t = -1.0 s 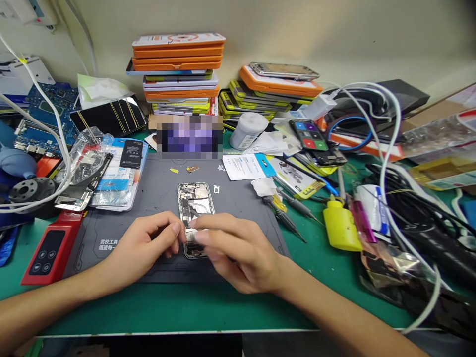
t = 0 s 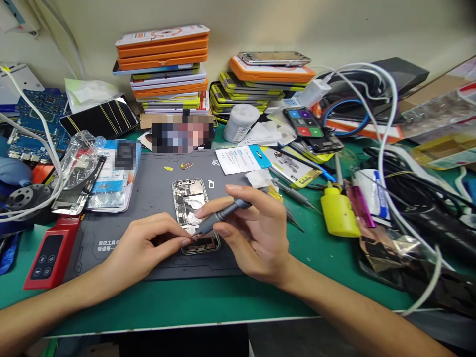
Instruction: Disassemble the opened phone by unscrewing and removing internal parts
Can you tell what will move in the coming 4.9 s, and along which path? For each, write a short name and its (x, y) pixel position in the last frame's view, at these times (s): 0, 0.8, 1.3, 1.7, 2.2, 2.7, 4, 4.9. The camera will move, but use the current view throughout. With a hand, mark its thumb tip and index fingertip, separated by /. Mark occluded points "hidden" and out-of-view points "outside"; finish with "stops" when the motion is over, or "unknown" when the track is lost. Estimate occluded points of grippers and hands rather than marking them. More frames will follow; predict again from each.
gray precision screwdriver: (219, 216) (208, 231) (209, 231) (210, 234) (209, 232) hidden (216, 226) (221, 210)
left hand: (188, 238)/(190, 244) (180, 227)/(177, 246) (180, 226)/(177, 245) (181, 226)/(178, 245) (181, 228)/(178, 247) (181, 228)/(179, 247) (191, 245)/(192, 251) (170, 214)/(166, 239)
right hand: (220, 229)/(228, 193) (210, 237)/(192, 214) (210, 237)/(194, 215) (211, 239)/(194, 220) (210, 237)/(193, 222) (204, 250)/(192, 241) (209, 240)/(214, 211) (217, 223)/(209, 200)

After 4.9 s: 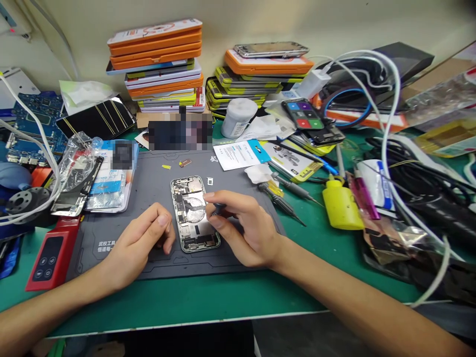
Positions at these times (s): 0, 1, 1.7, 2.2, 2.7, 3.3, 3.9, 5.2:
gray precision screwdriver: (218, 206) (215, 241) (219, 226) (222, 215) (216, 220) (226, 224) hidden hidden
left hand: (167, 212)/(165, 237) (167, 211)/(159, 242) (180, 224)/(176, 239) (185, 240)/(192, 244) (184, 240)/(189, 245) (183, 229)/(184, 236) (184, 237)/(187, 241) (186, 235)/(189, 241)
right hand: (215, 220)/(205, 197) (215, 239)/(203, 242) (219, 229)/(196, 222) (208, 227)/(216, 204) (203, 235)/(210, 214) (217, 230)/(204, 219) (214, 241)/(203, 244) (220, 241)/(218, 245)

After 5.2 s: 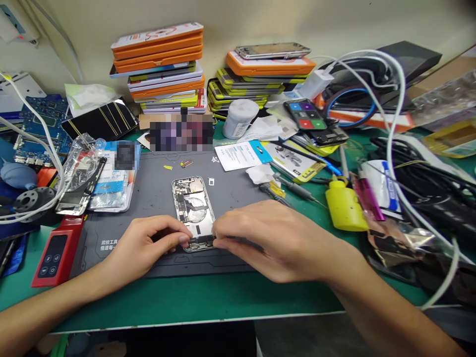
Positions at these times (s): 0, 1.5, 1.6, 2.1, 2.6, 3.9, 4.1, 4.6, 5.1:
gray precision screwdriver: hidden hidden hidden hidden (220, 238) (236, 189) (222, 225) (223, 234) (183, 252)
small black phone speaker module: (206, 239) (206, 239) (206, 239) (206, 239) (206, 239) (206, 239) (206, 239) (202, 241) (169, 251)
left hand: (186, 235)/(190, 240) (188, 235)/(192, 242) (188, 236)/(192, 241) (186, 235)/(190, 241) (187, 239)/(189, 243) (184, 233)/(184, 240) (183, 230)/(183, 239) (178, 227)/(183, 236) (168, 218)/(174, 221)
right hand: (220, 241)/(218, 245) (233, 241)/(218, 249) (231, 243)/(221, 251) (242, 243)/(202, 242) (236, 242)/(198, 241) (222, 198)/(209, 184) (209, 236)/(201, 229) (212, 242)/(211, 245) (186, 244)/(178, 248)

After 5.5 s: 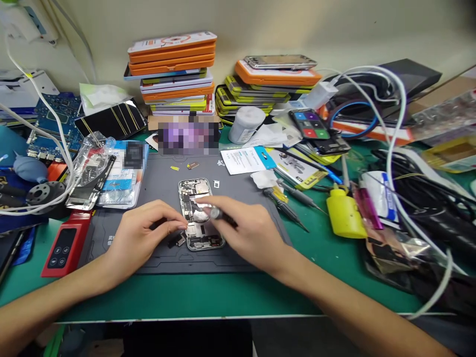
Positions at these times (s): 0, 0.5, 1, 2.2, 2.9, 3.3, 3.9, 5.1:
gray precision screwdriver: (219, 214) (226, 207) (225, 206) (226, 207) (226, 208) (226, 207) (245, 177) (225, 184)
small black phone speaker module: (177, 240) hidden hidden hidden hidden hidden (178, 236) (152, 207)
left hand: (183, 223)/(185, 230) (178, 240)/(183, 237) (176, 246)/(184, 242) (174, 247)/(184, 244) (167, 246)/(184, 245) (172, 247)/(190, 241) (179, 237)/(182, 230) (186, 238)/(183, 241)
right hand: (213, 212)/(197, 205) (220, 204)/(203, 199) (222, 204)/(204, 199) (223, 204)/(206, 199) (226, 203)/(208, 198) (226, 204)/(208, 197) (236, 188)/(226, 159) (233, 186)/(219, 177)

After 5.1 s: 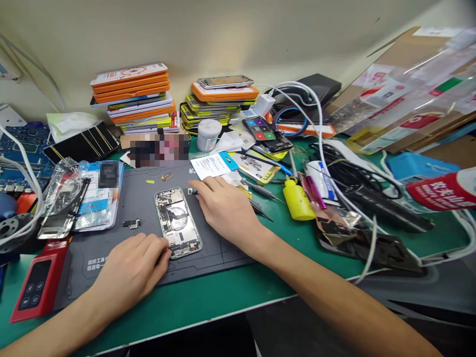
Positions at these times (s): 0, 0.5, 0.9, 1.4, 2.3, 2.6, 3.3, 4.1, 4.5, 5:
gray precision screwdriver: (196, 192) (201, 192) (199, 226) stops
gray precision screwdriver: (263, 192) (263, 192) (263, 192) (245, 186) (211, 188) (208, 189) (196, 193) (165, 222) (163, 223) (158, 227)
white cleaning wipe: (233, 178) (233, 178) (233, 178) (233, 178) (206, 195) (205, 195) (217, 192) stops
left hand: (166, 250)/(164, 254) (166, 252)/(164, 255) (166, 253)/(164, 257) (160, 249)/(162, 252) (161, 248)/(161, 250) (160, 247)/(162, 250) (160, 245)/(162, 240) (158, 244)/(156, 252) stops
right hand: (204, 193)/(192, 187) (206, 186)/(202, 180) (260, 169)/(261, 181) (245, 182)/(252, 194) (209, 184)/(204, 165) (209, 184)/(202, 169) (196, 199)/(193, 171) (176, 228)/(165, 206) (177, 227)/(163, 207) (167, 233)/(145, 217)

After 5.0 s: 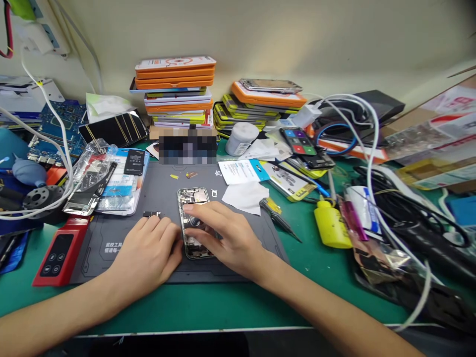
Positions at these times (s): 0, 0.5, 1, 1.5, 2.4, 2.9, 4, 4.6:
gray precision screwdriver: (194, 221) (199, 220) (205, 216) (208, 214) (205, 219) (207, 215) (220, 205) (222, 207)
left hand: (178, 237)/(174, 242) (178, 236)/(174, 243) (182, 236)/(178, 236) (181, 236)/(174, 245) (181, 238)/(177, 243) (184, 239)/(184, 241) (184, 231)/(182, 236) (152, 198)/(150, 202)
right hand: (192, 229)/(179, 208) (204, 232)/(188, 205) (202, 227)/(206, 193) (207, 223)/(208, 190) (212, 230)/(199, 202) (208, 224)/(204, 194) (219, 211)/(221, 182) (221, 212)/(224, 183)

